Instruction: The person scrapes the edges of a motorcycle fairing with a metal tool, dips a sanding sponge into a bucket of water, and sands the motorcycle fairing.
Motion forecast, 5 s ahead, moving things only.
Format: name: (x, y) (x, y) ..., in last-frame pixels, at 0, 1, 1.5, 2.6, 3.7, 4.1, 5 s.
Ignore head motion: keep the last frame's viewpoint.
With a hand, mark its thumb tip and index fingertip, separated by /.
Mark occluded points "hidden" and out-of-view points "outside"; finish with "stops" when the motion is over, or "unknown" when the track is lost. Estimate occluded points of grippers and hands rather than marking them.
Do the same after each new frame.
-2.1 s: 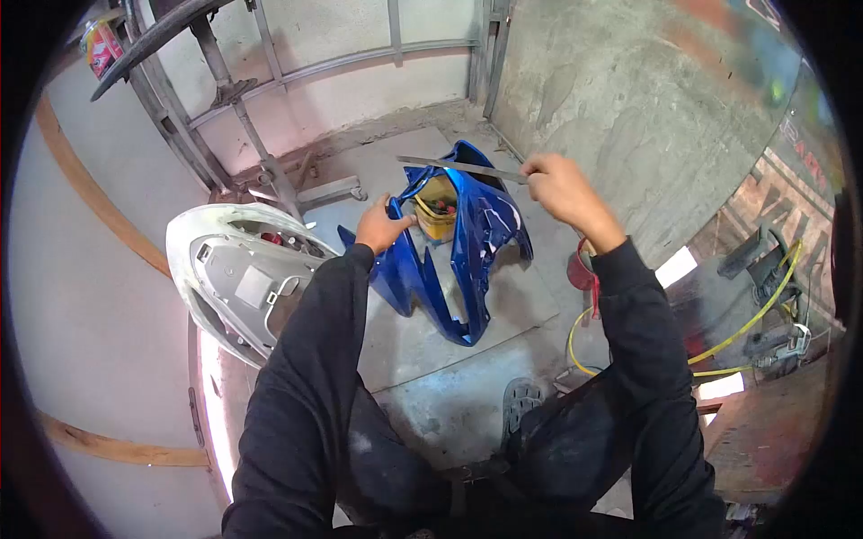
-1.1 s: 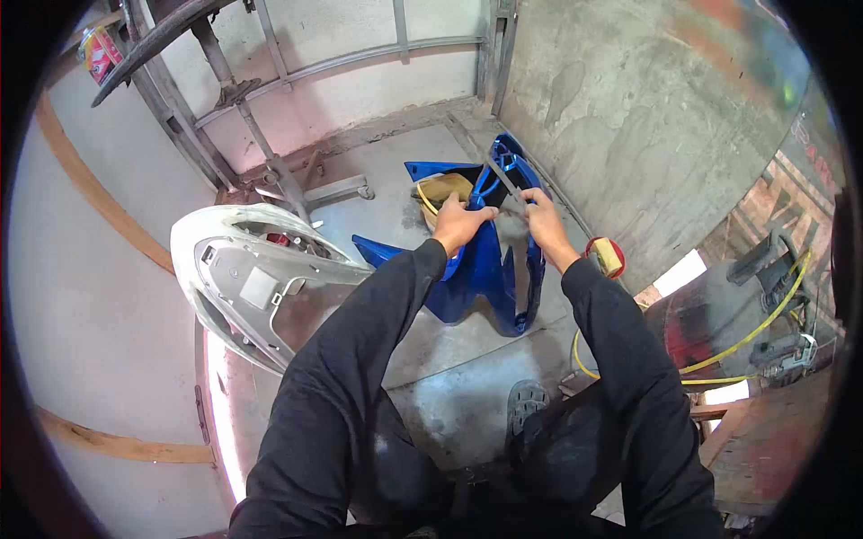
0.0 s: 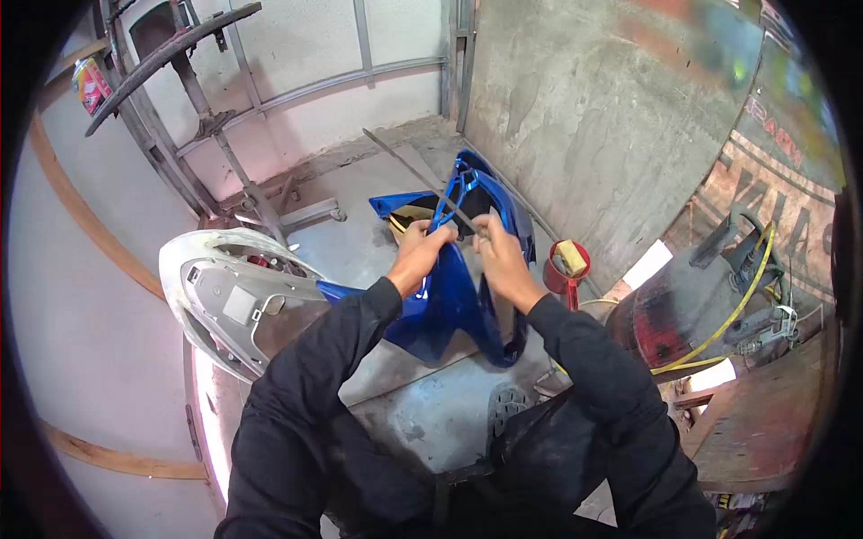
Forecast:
blue motorcycle fairing: (448, 276) (420, 301) (401, 242) (407, 264) stops
long flat metal tool: (423, 181) (409, 160) (387, 162) (429, 223) (430, 234) (411, 218) (421, 207)
left hand: (452, 231)/(448, 235) (431, 267)/(406, 251) (431, 262)/(398, 248) (409, 229)/(402, 238) (416, 218)/(397, 219) (420, 217)/(402, 219) (424, 214)/(408, 217)
right hand: (483, 240)/(476, 226) (457, 247)/(452, 221) (446, 245)/(440, 222) (457, 273)/(446, 233) (468, 289)/(458, 249) (438, 241)/(438, 233) (450, 228)/(437, 204)

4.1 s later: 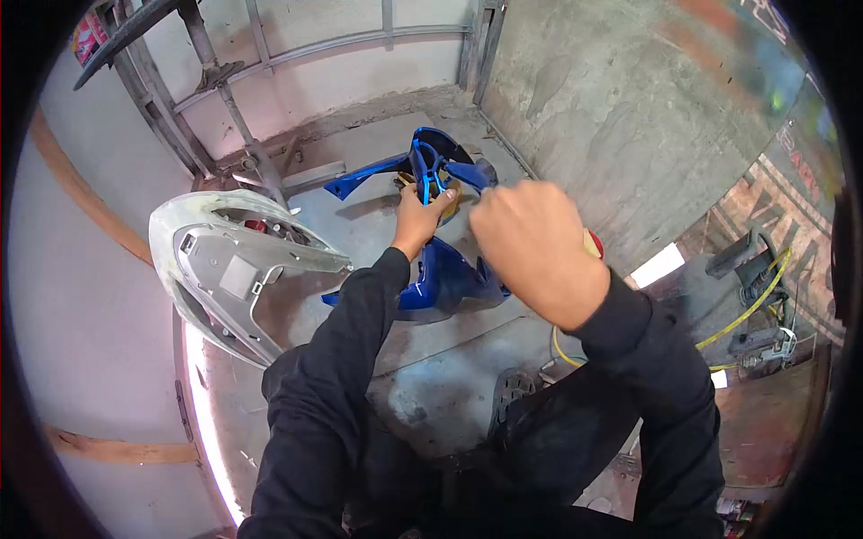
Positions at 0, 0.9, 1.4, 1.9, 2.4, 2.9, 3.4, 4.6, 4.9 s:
blue motorcycle fairing: (437, 247) (440, 243) (437, 242) (439, 239) (437, 239) (439, 238) (436, 241) (423, 234) (422, 239)
long flat metal tool: (465, 197) (465, 183) (446, 175) (453, 170) (452, 171) (454, 170) (455, 170) (478, 176) (484, 180)
left hand: (451, 192)/(428, 191) (456, 189)/(434, 190) (457, 191)/(424, 184) (458, 190)/(421, 182) (457, 190)/(419, 182) (458, 190)/(418, 182) (457, 192)/(418, 185) (425, 180)/(423, 166) (431, 187)/(401, 161)
right hand: (496, 226)/(495, 217) (496, 210)/(482, 182) (471, 192)/(474, 190) (477, 181)/(480, 179) (477, 175)/(476, 172) (479, 177)/(482, 174) (496, 169)/(476, 167) (546, 187)/(545, 187) (560, 190)/(551, 179)

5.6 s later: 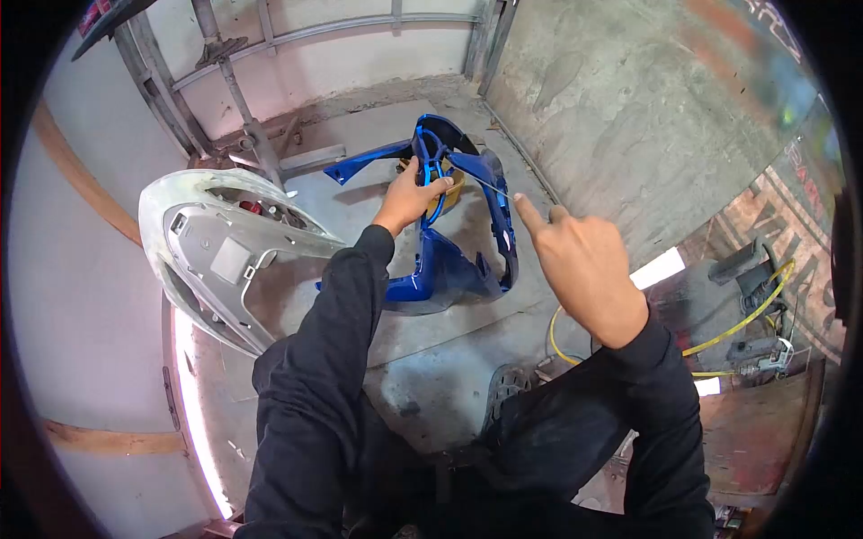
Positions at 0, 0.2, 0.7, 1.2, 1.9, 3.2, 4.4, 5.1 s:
long flat metal tool: (485, 185) (482, 177) (461, 166) (465, 165) (468, 159) (477, 167) (479, 164) (485, 186)
right hand: (549, 235)/(542, 210) (530, 215)/(521, 198) (482, 191)/(488, 189) (487, 191)/(491, 191) (491, 182)/(496, 183) (501, 193)/(490, 173) (507, 194)/(509, 187) (517, 224)/(517, 219)

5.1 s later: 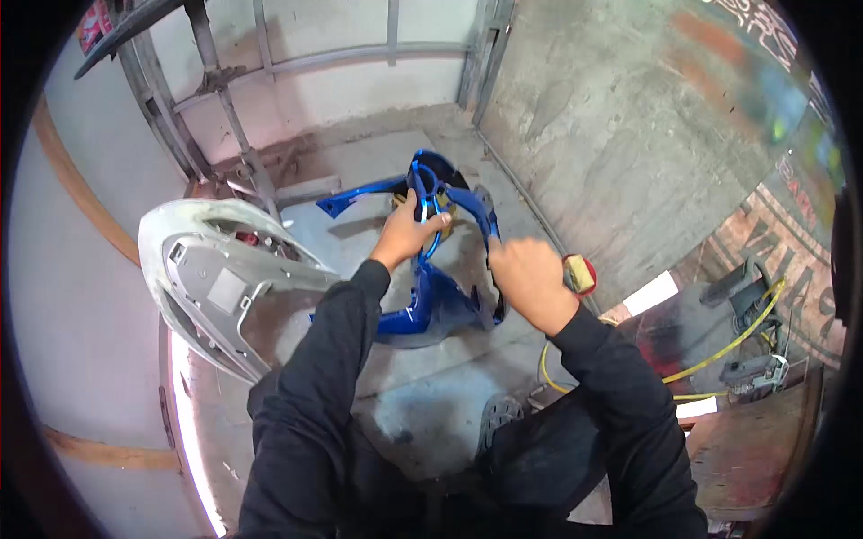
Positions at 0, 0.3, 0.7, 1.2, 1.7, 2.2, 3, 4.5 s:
blue motorcycle fairing: (423, 259) (421, 260) (417, 260) (414, 265) (415, 261) (425, 264) (443, 216) (410, 207)
long flat metal tool: (472, 225) (469, 220) (490, 243) (466, 274) (524, 212) (469, 181) (498, 229) (505, 239)
left hand: (450, 221)/(405, 195) (443, 211)/(403, 197) (435, 212)/(413, 199) (441, 231)/(423, 216) (442, 228)/(418, 207) (431, 197)/(436, 209) (470, 208)/(477, 224) (460, 204)/(440, 203)
right hand: (503, 262)/(504, 256) (503, 249)/(504, 239) (548, 264)/(532, 254) (548, 287)/(525, 278) (601, 244)/(579, 225) (513, 244)/(500, 211) (506, 292)/(510, 241) (514, 306)/(520, 256)

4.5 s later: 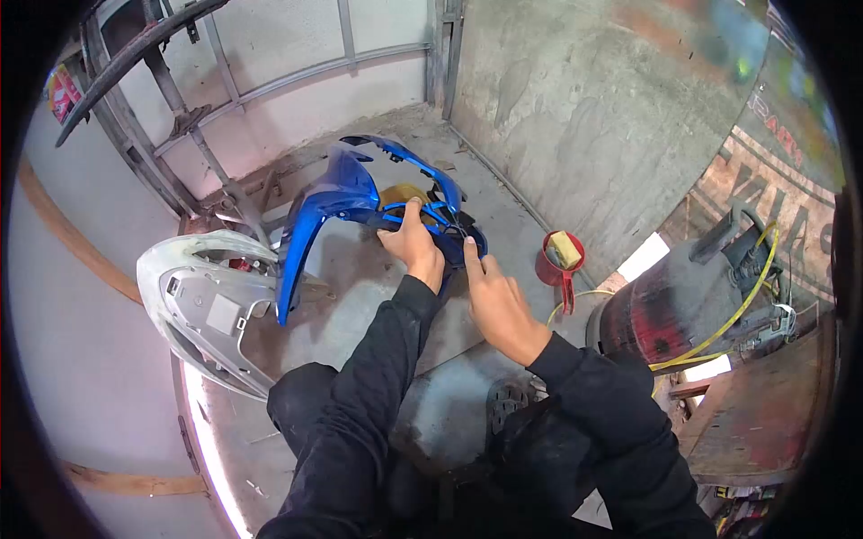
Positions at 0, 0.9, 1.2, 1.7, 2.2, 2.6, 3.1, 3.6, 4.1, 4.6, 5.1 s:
blue motorcycle fairing: (371, 212) (376, 222) (377, 225) (380, 222) (384, 221) (384, 223) (383, 225) (380, 229) stops
long flat metal tool: (458, 226) (474, 244) (474, 242) (463, 240) (468, 237) (467, 238) (465, 232) stops
left hand: (417, 200)/(399, 203) (429, 215)/(403, 221) (434, 218)/(410, 224) (439, 219)/(411, 219) (439, 219)/(417, 221) (437, 219)/(415, 222) (438, 220)/(419, 222) (431, 219)/(416, 220) (425, 217)/(421, 221) stops
right hand: (479, 290)/(476, 240) (510, 288)/(510, 261) (504, 269)/(503, 256) (484, 265)/(486, 259) (486, 264)/(491, 258) (477, 263)/(481, 242) (473, 272)/(479, 247) (465, 259)/(471, 238) (466, 271)/(473, 239) stops

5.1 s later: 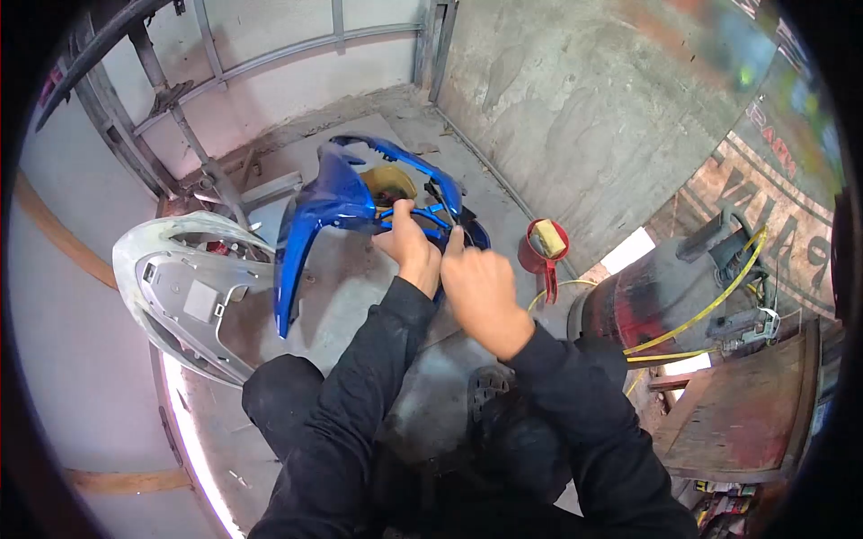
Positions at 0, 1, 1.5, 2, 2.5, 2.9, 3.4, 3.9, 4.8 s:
left hand: (408, 202)/(400, 204) (404, 201)/(400, 204) (407, 201)/(397, 202) (405, 205)/(398, 208) (402, 206)/(396, 207) (403, 206)/(398, 210) (411, 213)/(403, 214) (421, 213)/(406, 213) (400, 200)/(379, 199)
right hand: (454, 263)/(459, 225) (454, 269)/(457, 231) (457, 262)/(461, 226) (453, 269)/(457, 227) (455, 268)/(454, 226) (454, 265)/(455, 227) (462, 246)/(465, 239) (472, 234)/(476, 229) (466, 260)/(461, 236)

